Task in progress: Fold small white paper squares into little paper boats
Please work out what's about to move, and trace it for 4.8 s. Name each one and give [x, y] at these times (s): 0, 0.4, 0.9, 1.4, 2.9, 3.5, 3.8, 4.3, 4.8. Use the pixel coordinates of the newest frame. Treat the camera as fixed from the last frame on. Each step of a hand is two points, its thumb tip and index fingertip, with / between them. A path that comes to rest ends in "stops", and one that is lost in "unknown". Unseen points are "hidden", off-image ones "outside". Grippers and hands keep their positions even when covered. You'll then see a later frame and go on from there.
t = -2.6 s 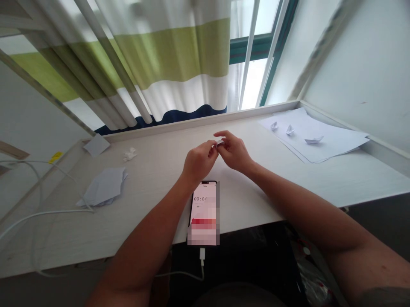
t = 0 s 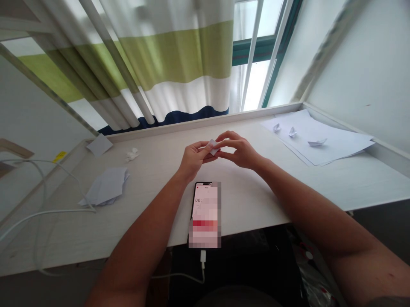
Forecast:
left hand: [216, 142]/[216, 144] [217, 142]/[217, 144] [219, 144]/[215, 147] [220, 145]/[213, 145] [218, 143]/[215, 144] [218, 145]/[215, 144] [218, 146]/[217, 146] [220, 149]/[215, 147] [219, 150]/[216, 149]
right hand: [216, 154]/[213, 152] [216, 148]/[218, 151] [215, 144]/[217, 145] [217, 144]/[220, 146] [218, 142]/[217, 144] [217, 145]/[217, 144] [220, 145]/[221, 147] [219, 138]/[223, 143] [215, 143]/[217, 148]

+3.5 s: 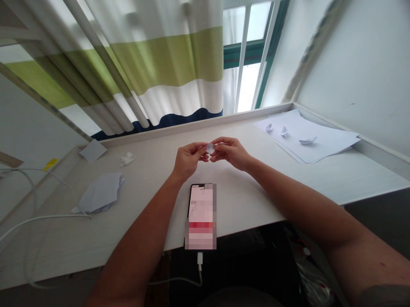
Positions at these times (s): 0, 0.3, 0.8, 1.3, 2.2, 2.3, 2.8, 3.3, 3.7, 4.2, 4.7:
left hand: [211, 147]/[209, 146] [211, 147]/[210, 148] [214, 150]/[208, 148] [213, 151]/[210, 151] [218, 154]/[214, 154] [217, 154]/[213, 154] [218, 152]/[212, 157] [220, 156]/[213, 158] [219, 154]/[215, 157] [211, 147]/[207, 149] [214, 149]/[213, 145]
right hand: [210, 147]/[211, 146] [213, 146]/[214, 148] [212, 140]/[216, 144] [208, 145]/[211, 149] [207, 150]/[210, 154] [208, 151]/[209, 154] [210, 149]/[209, 152] [209, 152]/[209, 156] [208, 148]/[214, 158] [207, 147]/[209, 151] [206, 148]/[213, 151]

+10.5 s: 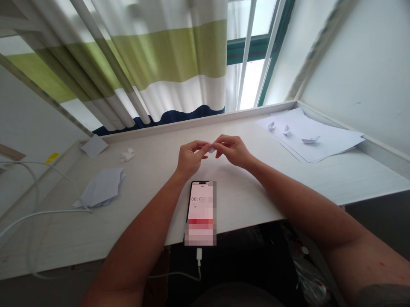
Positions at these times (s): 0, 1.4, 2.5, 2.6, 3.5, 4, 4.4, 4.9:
small folded white paper boat: [211, 149] [211, 143] [210, 143] [210, 143] [214, 145] [214, 148] [215, 146] [218, 142]
left hand: [214, 143]/[211, 145] [211, 141]/[204, 143] [215, 146]/[202, 145] [215, 146]/[201, 144] [216, 147]/[212, 146] [215, 147]/[212, 151] [215, 145]/[215, 149] [215, 147]/[214, 145]

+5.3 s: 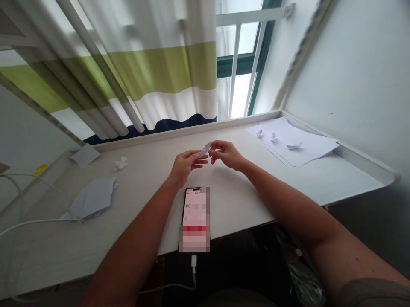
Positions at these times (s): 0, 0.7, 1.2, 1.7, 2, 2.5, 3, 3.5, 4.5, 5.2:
small folded white paper boat: [206, 149] [207, 160] [223, 147] [288, 150] [291, 152] stops
small white paper square: hidden hidden hidden hidden hidden hidden [86, 205] [84, 200] [196, 149] [195, 151]
left hand: [204, 152]/[205, 153] [210, 160]/[209, 162] [225, 149]/[222, 155] [283, 141]/[280, 140] [273, 146]/[273, 147] [200, 147]/[201, 147] [73, 220]/[69, 203] [78, 212]/[85, 208] [196, 148]/[192, 151] [195, 152]/[191, 152]
right hand: [206, 151]/[206, 150] [206, 161]/[203, 159] [222, 151]/[220, 148] [289, 153]/[293, 147] [296, 154]/[301, 147] [219, 143]/[221, 146] [106, 214]/[104, 207] [96, 200]/[102, 202] [201, 145]/[210, 153] [202, 152]/[203, 155]

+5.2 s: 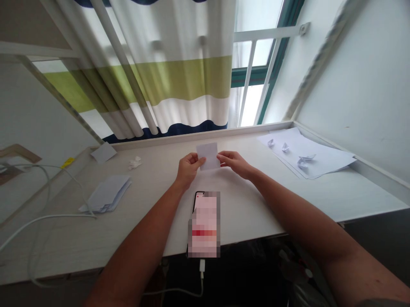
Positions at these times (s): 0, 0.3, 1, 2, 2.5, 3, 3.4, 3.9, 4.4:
small white paper square: [208, 156] [210, 158] [212, 163] [214, 156] [213, 161] [215, 165] [213, 163] [212, 162] [209, 159]
left hand: [208, 157]/[203, 156] [209, 157]/[206, 158] [210, 164]/[209, 156] [212, 158]/[210, 159] [211, 158]/[210, 160] [213, 159]/[211, 163] [212, 158]/[209, 163] [213, 157]/[210, 165] [210, 155]/[207, 162]
right hand: [214, 157]/[215, 160] [213, 158]/[215, 155] [213, 160]/[214, 160] [217, 151]/[217, 155] [215, 154]/[215, 157] [216, 153]/[217, 160] [213, 155]/[217, 164] [212, 156]/[217, 168] [210, 165]/[211, 149]

